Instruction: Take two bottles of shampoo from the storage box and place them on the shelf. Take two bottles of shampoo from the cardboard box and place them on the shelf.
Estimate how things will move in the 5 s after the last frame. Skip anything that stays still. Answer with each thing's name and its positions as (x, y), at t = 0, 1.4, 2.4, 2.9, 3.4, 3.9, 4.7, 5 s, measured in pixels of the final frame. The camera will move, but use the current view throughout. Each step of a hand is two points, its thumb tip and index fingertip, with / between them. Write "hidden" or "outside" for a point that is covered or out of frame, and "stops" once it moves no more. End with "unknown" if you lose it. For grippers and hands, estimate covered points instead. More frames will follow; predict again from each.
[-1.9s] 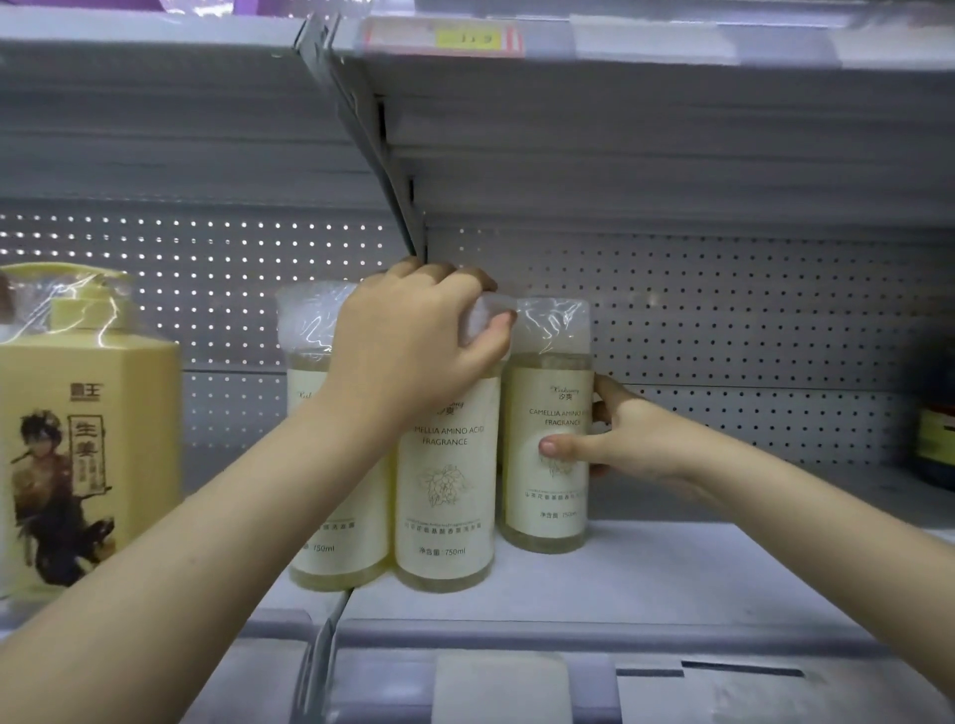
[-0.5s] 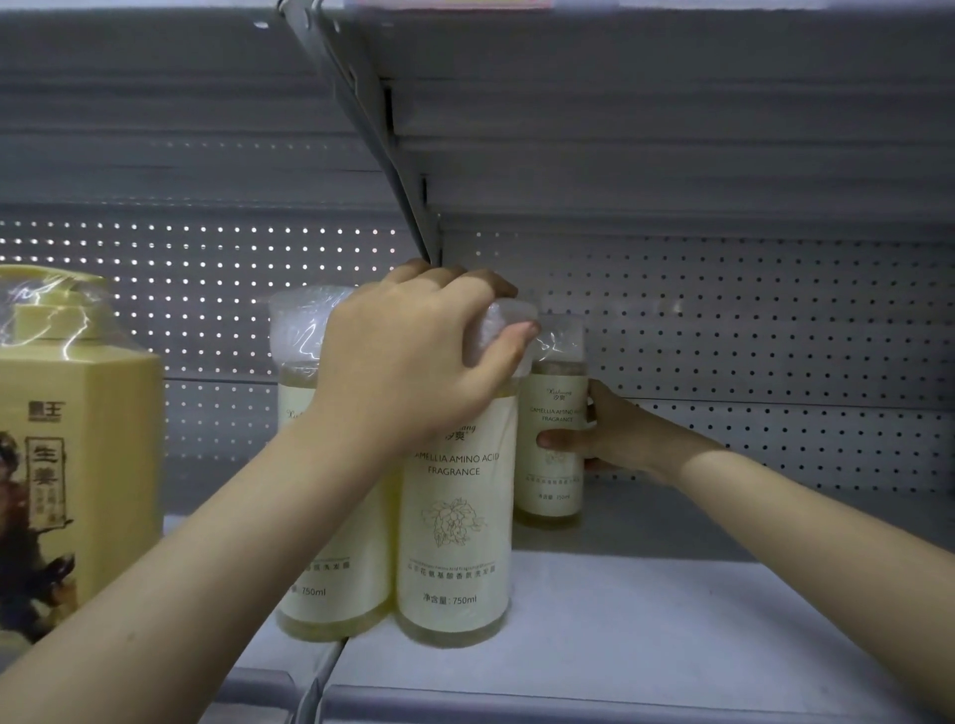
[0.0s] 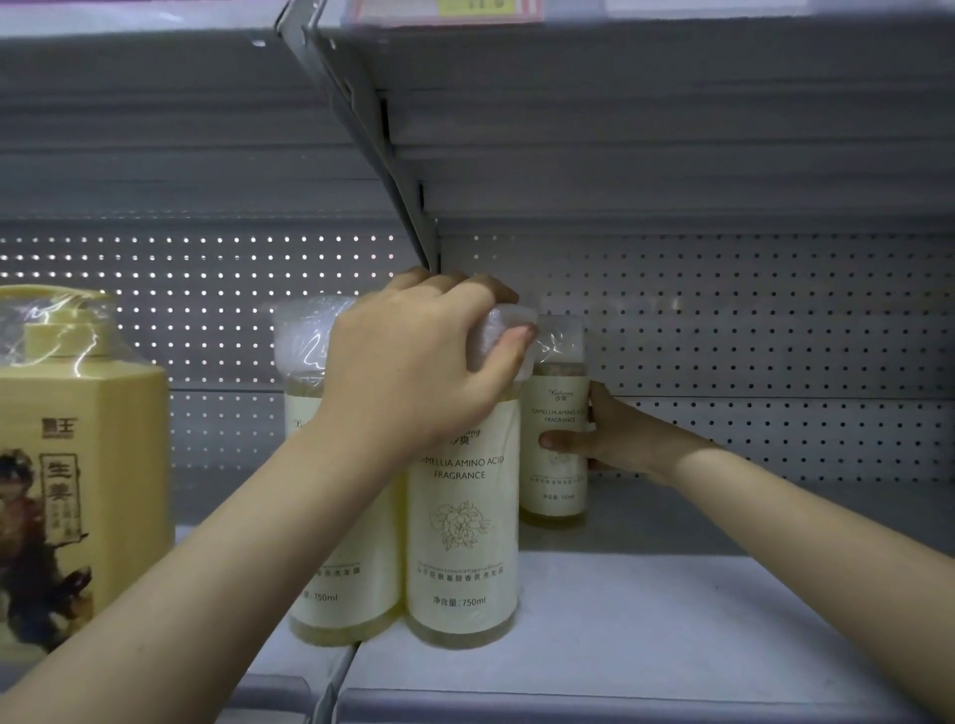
pale yellow shampoo bottle with white cap: (555, 422) (474, 531) hidden hidden hidden hidden hidden hidden
right hand: (538, 440)/(555, 392) (642, 288)/(598, 252) unknown

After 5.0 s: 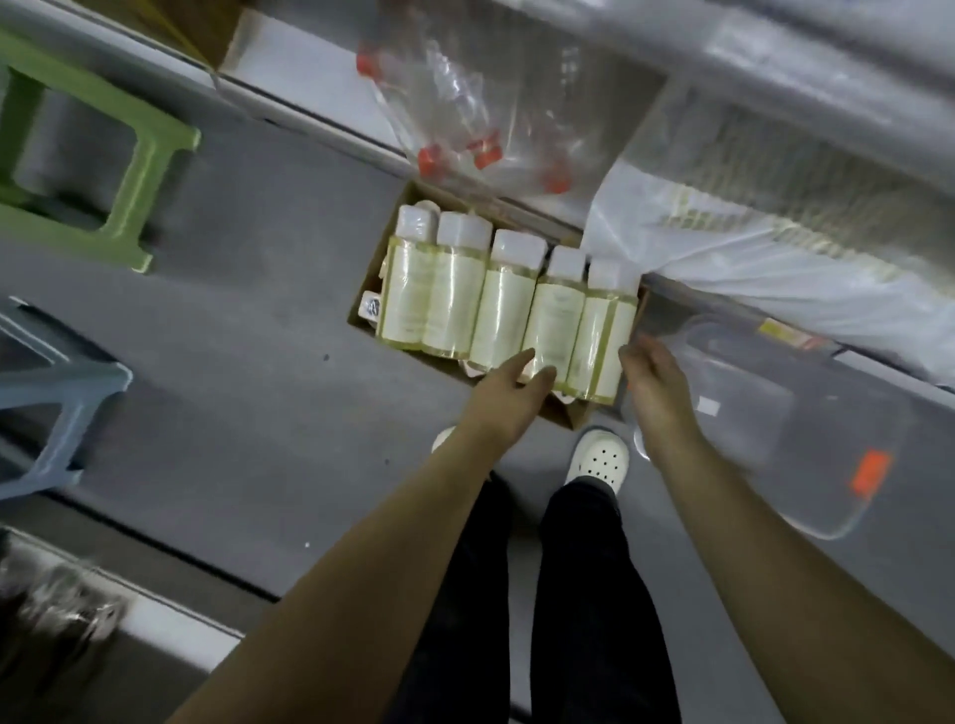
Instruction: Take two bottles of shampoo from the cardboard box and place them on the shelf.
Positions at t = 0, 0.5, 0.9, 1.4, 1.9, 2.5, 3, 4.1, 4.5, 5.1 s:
pale yellow shampoo bottle with white cap: (603, 331) (603, 331) (607, 331) (623, 342) (627, 340) (691, 352) outside hidden hidden hidden
pale yellow shampoo bottle with white cap: (554, 319) (554, 319) (557, 315) (561, 311) (561, 305) (568, 330) (701, 226) hidden hidden hidden
left hand: (553, 363)/(533, 345) (559, 356)/(547, 340) (560, 350)/(544, 348) (564, 352)/(540, 333) (584, 354)/(539, 331) (578, 377)/(561, 357) unknown
right hand: (620, 349)/(632, 334) (612, 340)/(624, 324) (584, 346)/(626, 325) (610, 367)/(634, 337) (605, 352)/(641, 334) (676, 361)/(659, 349) unknown

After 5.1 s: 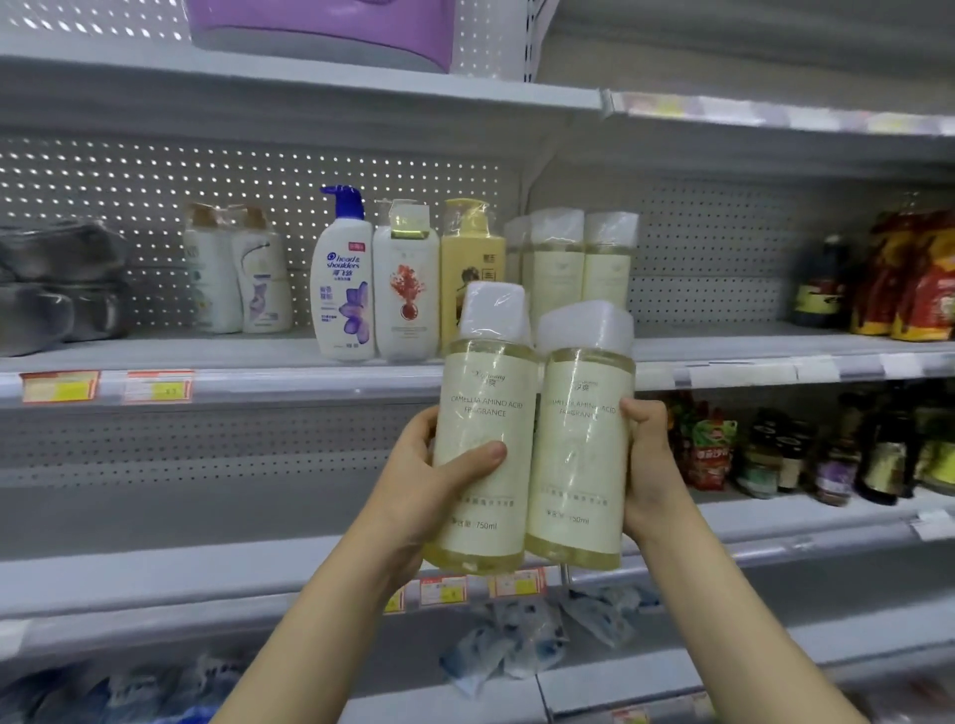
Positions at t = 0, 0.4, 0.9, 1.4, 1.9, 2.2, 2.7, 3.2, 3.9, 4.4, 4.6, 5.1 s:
pale yellow shampoo bottle with white cap: (582, 436) (830, 366) (843, 307) (814, 254) (821, 229) (769, 239) (723, 253) (708, 260) (683, 262) (689, 261) (707, 256) (707, 256)
pale yellow shampoo bottle with white cap: (483, 430) (617, 392) (652, 344) (651, 300) (662, 257) (644, 264) (639, 274) (645, 272) (644, 274) (648, 274) (647, 278) (688, 268)
left hand: (507, 458)/(474, 411) (652, 394)/(591, 372) (687, 349)/(633, 325) (685, 299)/(635, 277) (691, 261)/(649, 242) (670, 265)/(633, 246) (663, 276)/(625, 254) (666, 276)/(634, 252) (666, 277)/(633, 253) (669, 277)/(634, 254) (668, 277)/(632, 259) (708, 269)/(678, 251)
right hand: (611, 398)/(561, 404) (711, 342)/(648, 341) (721, 300)/(676, 306) (730, 266)/(689, 268) (738, 234)/(701, 235) (695, 243)/(674, 243) (661, 274)/(649, 266) (649, 307)/(652, 261) (626, 303)/(626, 266) (628, 301)/(630, 262) (653, 261)/(657, 241) (718, 230)/(688, 225)

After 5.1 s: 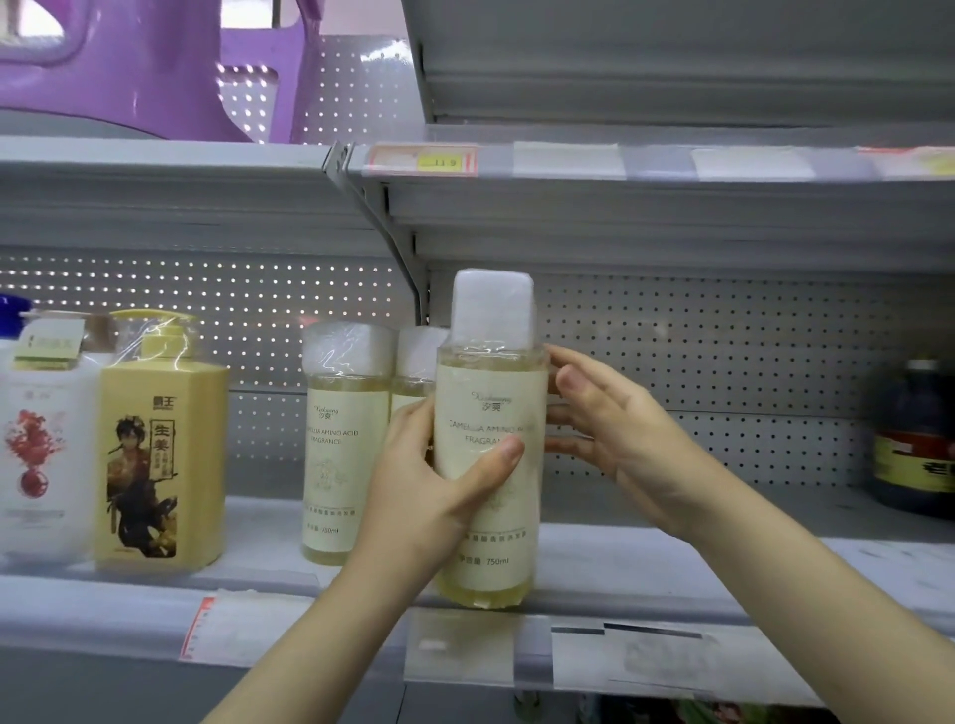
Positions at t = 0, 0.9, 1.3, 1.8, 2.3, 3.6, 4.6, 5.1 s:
pale yellow shampoo bottle with white cap: (489, 440) (522, 451) (517, 453) (509, 448) (510, 449) (99, 542) hidden hidden
left hand: (518, 447)/(492, 401) (471, 381)/(454, 308) (453, 396)/(451, 325) (452, 390)/(451, 317) (451, 390)/(451, 319) outside unknown
right hand: (543, 367)/(524, 352) (551, 399)/(565, 371) (515, 457)/(530, 388) (508, 474)/(528, 391) (504, 478)/(530, 387) outside/(135, 476) unknown

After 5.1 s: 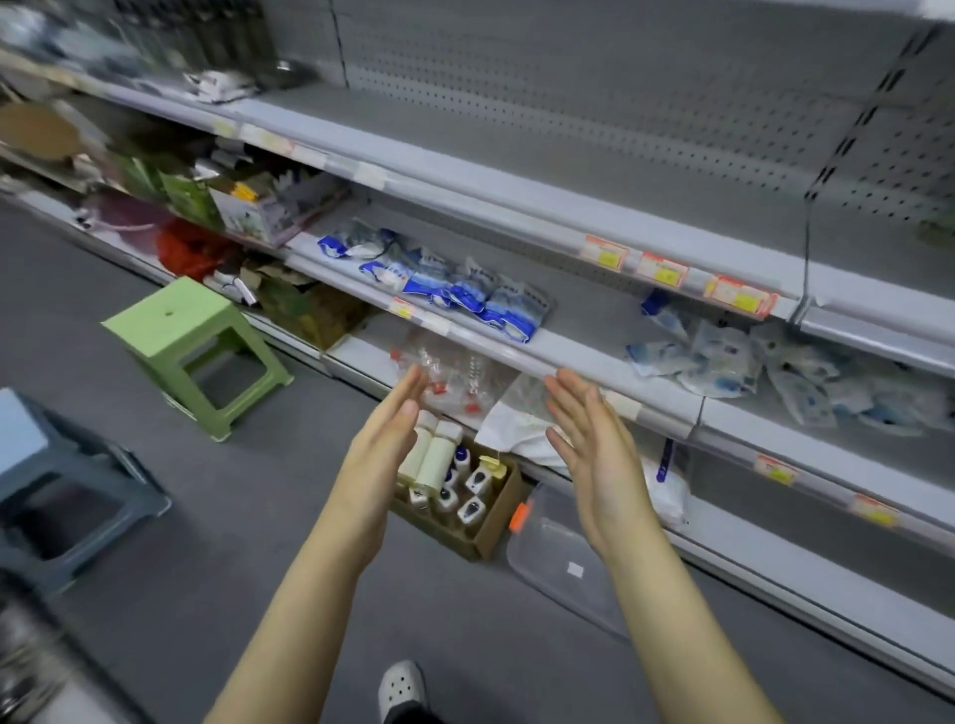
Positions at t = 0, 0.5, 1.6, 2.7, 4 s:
pale yellow shampoo bottle with white cap: (437, 458) (437, 458) (437, 458) (439, 453) (465, 458)
left hand: (421, 398)/(422, 359) (300, 375)/(317, 353) (395, 392)/(395, 388) (401, 451)/(397, 448) (429, 459)/(416, 451)
right hand: (584, 386)/(554, 367) (438, 370)/(424, 364) (452, 399)/(446, 400) (423, 449)/(450, 448) (461, 457)/(459, 458)

